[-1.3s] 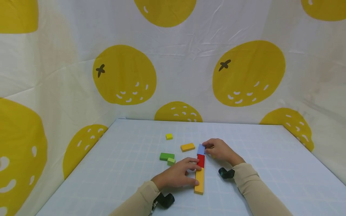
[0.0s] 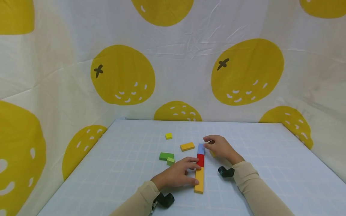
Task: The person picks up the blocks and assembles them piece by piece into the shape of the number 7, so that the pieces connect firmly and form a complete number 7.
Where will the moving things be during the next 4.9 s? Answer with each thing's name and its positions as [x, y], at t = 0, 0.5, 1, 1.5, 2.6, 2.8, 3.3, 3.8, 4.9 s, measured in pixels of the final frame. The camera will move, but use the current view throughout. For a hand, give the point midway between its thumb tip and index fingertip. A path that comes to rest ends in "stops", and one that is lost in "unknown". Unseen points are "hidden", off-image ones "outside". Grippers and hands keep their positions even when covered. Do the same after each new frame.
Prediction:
right hand: [203, 144] [213, 141] [219, 148] [219, 150] [217, 151] unknown

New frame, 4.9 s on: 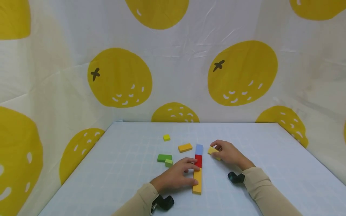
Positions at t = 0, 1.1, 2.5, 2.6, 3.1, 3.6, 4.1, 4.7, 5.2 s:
pale yellow block: [214, 152] [213, 144] [206, 137] [205, 137] [204, 138] [202, 138] stops
right hand: [212, 152] [213, 140] [207, 134] [207, 134] [205, 134] [204, 134] [204, 134] [203, 135] [202, 137]

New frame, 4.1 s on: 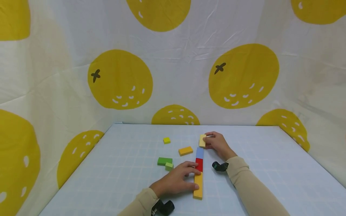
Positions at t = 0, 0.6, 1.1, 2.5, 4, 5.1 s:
left hand: [201, 183] [202, 182] [202, 182] [202, 182] [202, 183] [186, 161]
right hand: [205, 137] [203, 138] [203, 140] [203, 142] [197, 137] [197, 141]

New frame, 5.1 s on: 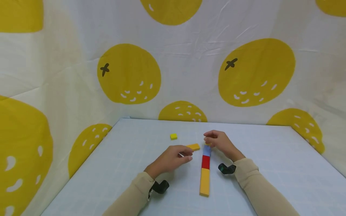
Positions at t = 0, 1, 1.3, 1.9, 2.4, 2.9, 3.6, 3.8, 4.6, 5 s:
short orange block: [193, 147] [193, 147] [193, 147] [193, 148] [194, 147] [194, 147] [195, 140] [196, 139] [199, 136] [199, 136]
left hand: [193, 157] [192, 144] [193, 142] [192, 146] [193, 149] [193, 150] [193, 143] [195, 141] [198, 138] [199, 138]
right hand: [205, 138] [212, 153] [211, 157] [208, 160] [206, 161] [206, 163] stops

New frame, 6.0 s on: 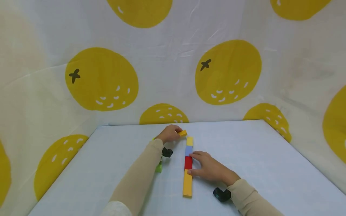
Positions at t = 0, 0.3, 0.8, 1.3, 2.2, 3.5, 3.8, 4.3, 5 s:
left hand: [180, 135] [181, 136] [184, 135] [185, 135] [186, 136] [182, 133] [180, 142] [167, 156] [159, 164]

